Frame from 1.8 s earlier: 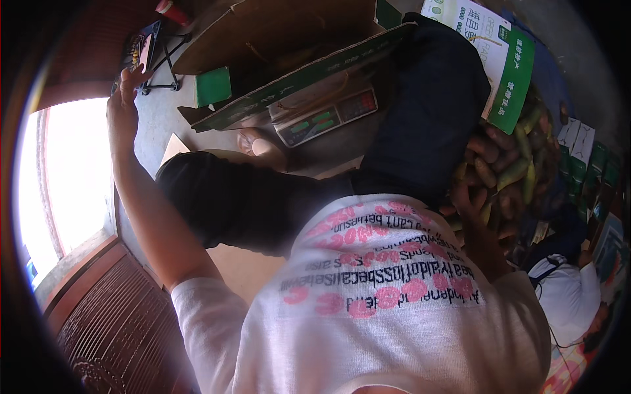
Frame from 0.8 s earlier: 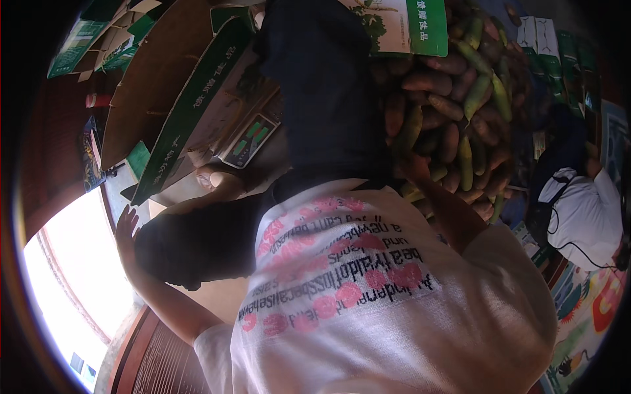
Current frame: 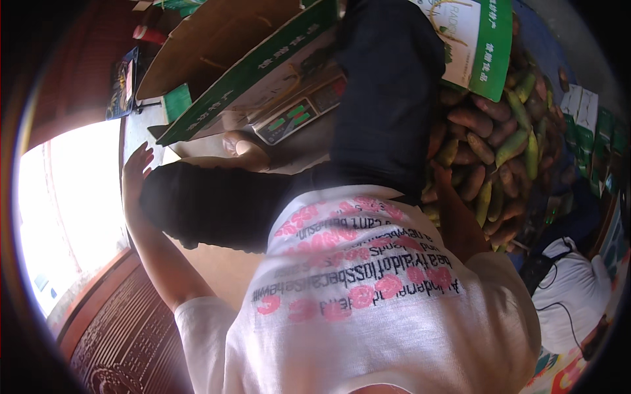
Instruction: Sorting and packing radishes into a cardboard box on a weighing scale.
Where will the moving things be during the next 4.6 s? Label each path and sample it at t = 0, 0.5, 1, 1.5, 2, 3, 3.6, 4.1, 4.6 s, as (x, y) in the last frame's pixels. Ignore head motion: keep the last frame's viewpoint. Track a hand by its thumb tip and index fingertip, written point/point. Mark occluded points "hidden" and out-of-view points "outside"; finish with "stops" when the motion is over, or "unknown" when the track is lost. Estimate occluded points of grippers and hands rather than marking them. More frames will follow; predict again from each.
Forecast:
green and white cardboard box: (251, 69) (251, 69) (236, 67) (233, 66) (218, 71) (218, 71) (221, 65) (219, 58) (133, 169)
pale green radish: hidden (480, 134) (243, 29) hidden hidden hidden hidden hidden hidden
left hand: (139, 154)/(144, 144) (121, 97)/(117, 83) (163, 67)/(161, 60) (163, 68)/(163, 64) (143, 70)/(145, 59) (125, 133)/(123, 124) (161, 79)/(158, 68) (136, 93)/(130, 94) (111, 231)/(112, 234)
right hand: (431, 159)/(439, 162) (472, 132)/(486, 130) (285, 16)/outside (257, 71)/(239, 62) outside (440, 101)/(444, 103) (280, 36)/(262, 31) (203, 30)/(192, 36) (99, 154)/(98, 155)

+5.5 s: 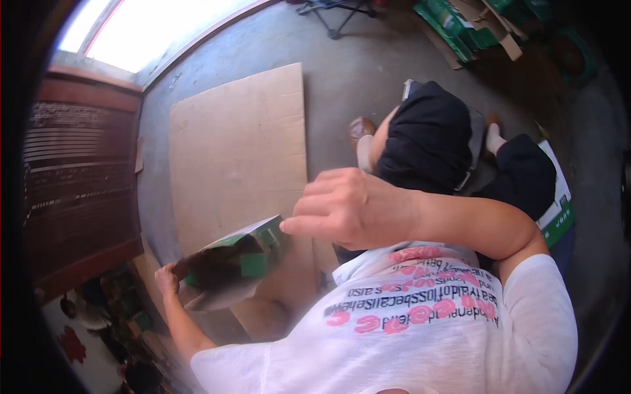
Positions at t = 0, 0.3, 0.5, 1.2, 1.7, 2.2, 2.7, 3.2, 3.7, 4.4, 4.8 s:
green and white cardboard box: (232, 266) (314, 239) stops
green and white cardboard box: (557, 197) (557, 197) (557, 197) (540, 199) (593, 162) (549, 110) (503, 121) (483, 119) (475, 122) (481, 119) (481, 119)
left hand: (173, 266)/(175, 263) (161, 218)/(158, 217) (183, 130)/(188, 113) (512, 72)/(516, 63) (469, 70)/(472, 60) (461, 33)/(465, 42) (430, 78)/(419, 76) (402, 73)/(405, 82) (396, 68)/(396, 80) (373, 47)/(355, 37) (325, 64)/(317, 59)
right hand: (319, 226)/(305, 222) (510, 153)/(512, 139) (545, 210)/(556, 204) (548, 218)/(546, 219) (609, 185)/(612, 178) (582, 131)/(583, 126) (501, 153)/(501, 150) (543, 181)/(551, 171) (526, 260)/(535, 253) (470, 259)/(474, 255) (493, 265)/(498, 275)

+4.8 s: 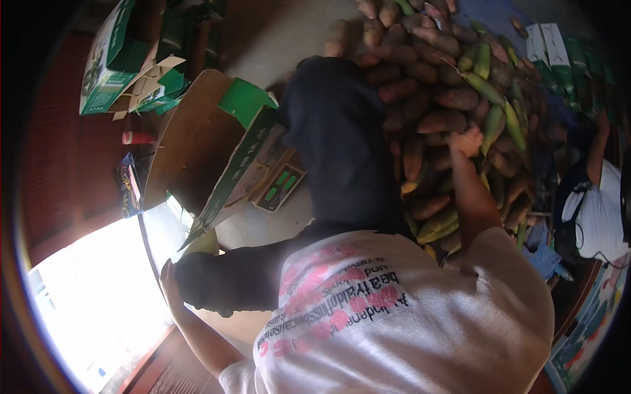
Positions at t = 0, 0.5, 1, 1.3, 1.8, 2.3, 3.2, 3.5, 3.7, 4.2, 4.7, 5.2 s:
green and white cardboard box: (215, 163) (215, 163) (215, 163) (215, 163) (222, 167) (224, 165) (229, 149) stops
green radish: (492, 129) (496, 122) (467, 74) (212, 30) hidden hidden hidden hidden hidden hidden hidden hidden
reddish-brown radish: (441, 122) (441, 122) (441, 122) (441, 122) (441, 122) (441, 122) (441, 122) (441, 122) (451, 124) (434, 109) stops
left hand: (173, 256)/(173, 251) (181, 258)/(181, 255) (152, 225)/(150, 218) (153, 176)/(147, 161) (165, 173)/(166, 170) (165, 180)/(163, 172) (168, 231)/(166, 225) (171, 228)/(170, 224) (174, 238)/(175, 234) (177, 243)/(180, 239) (173, 242)/(175, 236) (173, 241)/(174, 237)
right hand: (462, 131)/(479, 129) (487, 132)/(508, 138) (464, 83)/(476, 75) (271, 31)/outside (252, 170)/(247, 164) (229, 181)/(221, 179) (459, 155)/(462, 146) (469, 137)/(474, 128) (462, 131)/(461, 113) (443, 136)/(437, 126) (493, 144)/(497, 128) (485, 143)/(497, 131)

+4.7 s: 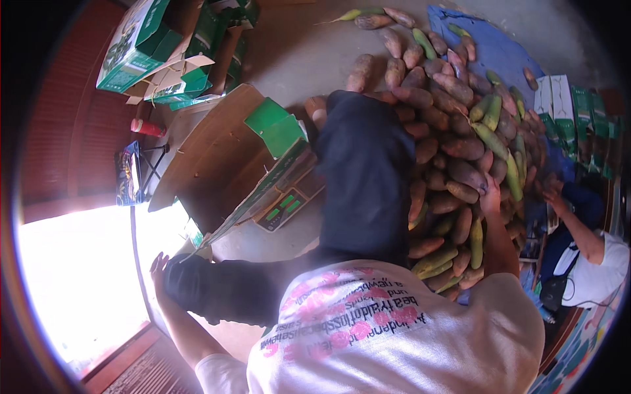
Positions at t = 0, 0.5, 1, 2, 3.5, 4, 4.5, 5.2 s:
green and white cardboard box: (237, 167) (237, 167) (237, 167) (236, 190) (226, 171) stops
purple-red radish: (467, 175) (455, 175) (391, 81) hidden hidden hidden hidden hidden
left hand: (159, 253)/(160, 248) (159, 253)/(159, 249) (156, 193)/(150, 176) (166, 198)/(168, 198) (175, 244)/(176, 233) (178, 244)/(188, 242) (166, 237)/(177, 239) (159, 236)/(166, 230)
right hand: (480, 186)/(486, 172) (472, 185)/(485, 174) (478, 96)/(488, 66) (243, 193)/(237, 178) (400, 226)/(399, 221) (441, 211)/(445, 201) (469, 239)/(487, 231) (470, 231)/(489, 219)

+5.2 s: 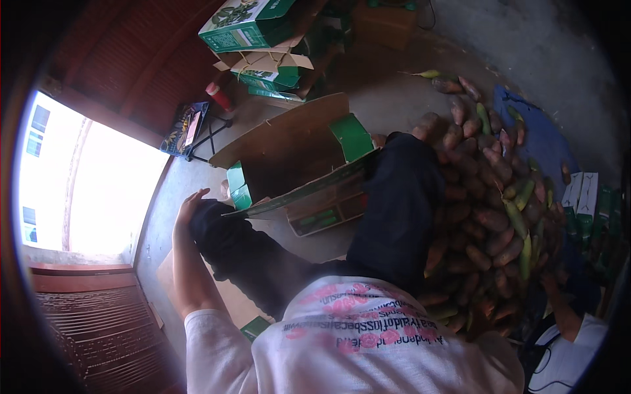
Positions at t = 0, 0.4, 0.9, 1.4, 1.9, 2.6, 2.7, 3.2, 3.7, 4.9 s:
green and white cardboard box: (296, 163) (296, 163) (296, 163) (300, 169) (303, 176) (303, 164) stops
plump green radish: hidden hidden (514, 231) (302, 108) hidden hidden hidden hidden hidden hidden
left hand: (204, 188)/(212, 188) (206, 188)/(214, 187) (207, 177)/(208, 171) (248, 145)/(247, 138) (247, 145)/(246, 143) (206, 136)/(209, 131) (203, 142)/(206, 138) (220, 202)/(222, 191) (225, 194)/(228, 189) (221, 133)/(220, 119)
right hand: (475, 298)/(495, 292) (482, 279)/(503, 274) (512, 220)/(532, 216) (308, 128)/(296, 84) (307, 171)/(305, 163) (470, 226)/(474, 216) (445, 267)/(447, 257) (427, 285)/(430, 279) (481, 284)/(491, 282) (450, 107)/(468, 84)

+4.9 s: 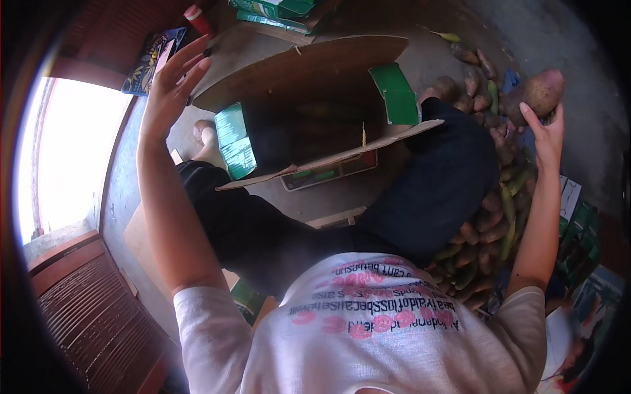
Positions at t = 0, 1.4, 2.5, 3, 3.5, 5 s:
left hand: (208, 63)/(207, 42) (212, 62)/(221, 58) (187, 152)/(193, 143) (189, 148)/(196, 145) (177, 144)/(184, 140) (169, 150)/(178, 138)
right hand: (522, 106)/(538, 89) (527, 136)/(536, 122) (413, 229)/(412, 223) (434, 230)/(435, 228) (468, 220)/(473, 216) (462, 219)/(472, 223)

